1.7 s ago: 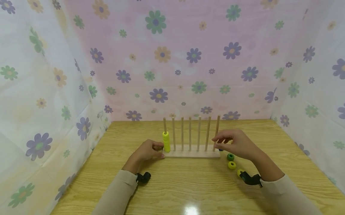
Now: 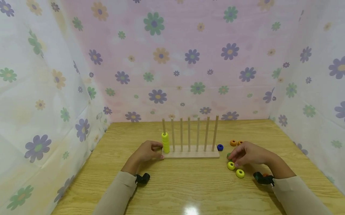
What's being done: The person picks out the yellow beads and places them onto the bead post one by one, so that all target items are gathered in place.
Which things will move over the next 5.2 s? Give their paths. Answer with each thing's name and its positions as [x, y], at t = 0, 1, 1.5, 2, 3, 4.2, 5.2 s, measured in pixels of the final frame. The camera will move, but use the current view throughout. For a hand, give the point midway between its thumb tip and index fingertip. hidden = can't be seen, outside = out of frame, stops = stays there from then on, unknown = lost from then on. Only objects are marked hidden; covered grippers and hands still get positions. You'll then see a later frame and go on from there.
yellow bead: [231, 165] [231, 166] [231, 165] [230, 164] [228, 158] [222, 144] [214, 134]
right hand: [236, 163] [236, 164] [235, 165] [235, 165] [232, 159] [226, 146] [218, 137]

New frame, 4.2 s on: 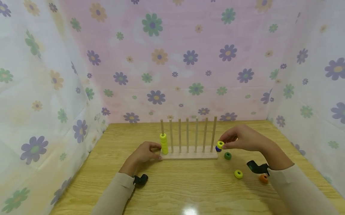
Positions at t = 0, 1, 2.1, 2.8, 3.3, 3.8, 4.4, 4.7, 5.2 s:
yellow bead: [220, 145] [212, 135] [202, 128] [194, 121] [188, 119] [180, 119] [172, 118] [168, 117] [164, 117]
right hand: [224, 147] [216, 138] [206, 130] [198, 124] [191, 121] [184, 120] [176, 119] [172, 118] [167, 118]

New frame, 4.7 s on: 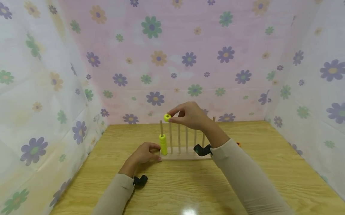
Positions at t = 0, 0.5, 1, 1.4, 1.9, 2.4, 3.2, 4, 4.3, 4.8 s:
yellow bead: [167, 118] [163, 118] [161, 119] [160, 119] [160, 120] [162, 133] stops
right hand: [172, 119] [166, 119] [165, 120] [164, 120] [164, 121] [164, 121] [167, 120] [179, 128] [185, 134] [198, 144]

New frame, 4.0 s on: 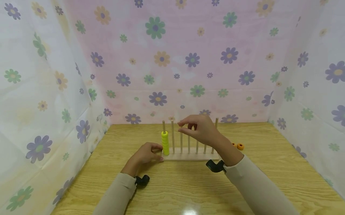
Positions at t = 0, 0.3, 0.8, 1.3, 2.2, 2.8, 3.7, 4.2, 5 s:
right hand: [181, 128] [187, 135] [200, 145] [212, 153] [238, 168] [241, 175] [239, 174] stops

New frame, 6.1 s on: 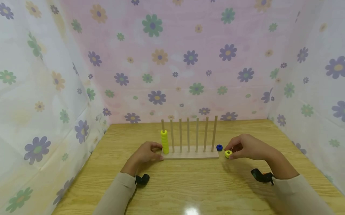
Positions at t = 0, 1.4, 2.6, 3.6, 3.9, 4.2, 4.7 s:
yellow bead: [229, 154] [212, 134] [198, 124] [184, 118] [181, 117] [175, 117] [167, 117]
right hand: [231, 156] [216, 136] [202, 127] [187, 120] [184, 119] [178, 118] [171, 117]

